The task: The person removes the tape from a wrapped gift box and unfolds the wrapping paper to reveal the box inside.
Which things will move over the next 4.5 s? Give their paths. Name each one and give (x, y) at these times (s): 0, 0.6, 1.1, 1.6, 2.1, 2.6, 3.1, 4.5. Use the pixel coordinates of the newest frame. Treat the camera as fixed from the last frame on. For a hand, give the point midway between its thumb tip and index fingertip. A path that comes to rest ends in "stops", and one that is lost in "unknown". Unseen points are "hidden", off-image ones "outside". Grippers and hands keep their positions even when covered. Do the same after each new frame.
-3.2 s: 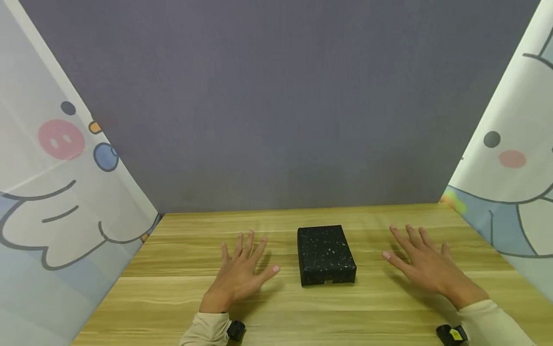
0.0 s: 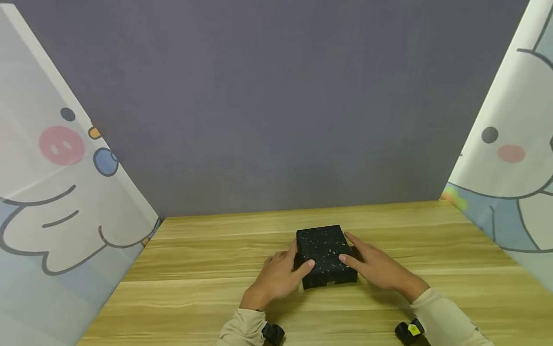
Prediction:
left hand: (304, 253) (303, 252) (304, 252) (305, 248) (303, 249) (300, 246) (296, 242) (306, 248)
right hand: (346, 247) (347, 247) (348, 247) (348, 248) (347, 248) (349, 244) (349, 247) (357, 245)

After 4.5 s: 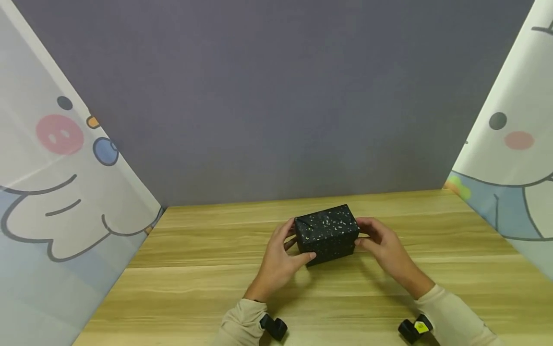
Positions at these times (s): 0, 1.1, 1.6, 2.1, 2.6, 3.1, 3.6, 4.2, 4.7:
gift box wrapped in black speckled paper: (327, 235) (333, 242) (329, 238) (327, 239) (329, 243) stops
left hand: (306, 238) (314, 247) (308, 242) (306, 239) (315, 248) (317, 253) stops
right hand: (357, 234) (360, 228) (359, 229) (354, 235) (356, 241) (356, 246) (348, 245) (337, 257) (336, 258)

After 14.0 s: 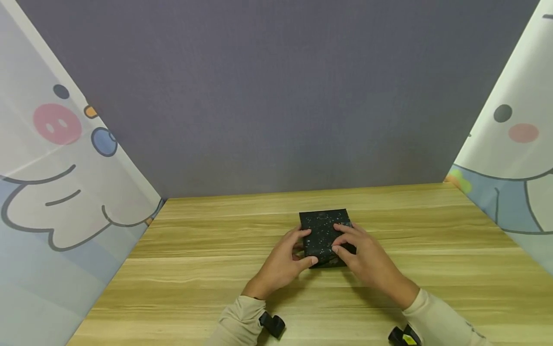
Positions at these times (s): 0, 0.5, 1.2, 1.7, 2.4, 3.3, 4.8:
right hand: (334, 254) (332, 247) (334, 247) (337, 249) (340, 251) (342, 256) (343, 263)

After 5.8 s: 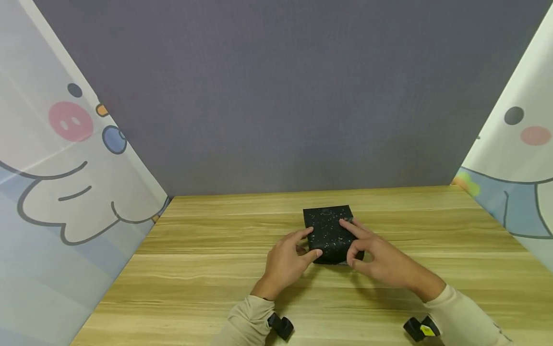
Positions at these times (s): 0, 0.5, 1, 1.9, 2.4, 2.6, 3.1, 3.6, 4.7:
right hand: (352, 270) (356, 248) (361, 236) (347, 222) (348, 225) (348, 225) (351, 226) (354, 223) (363, 221)

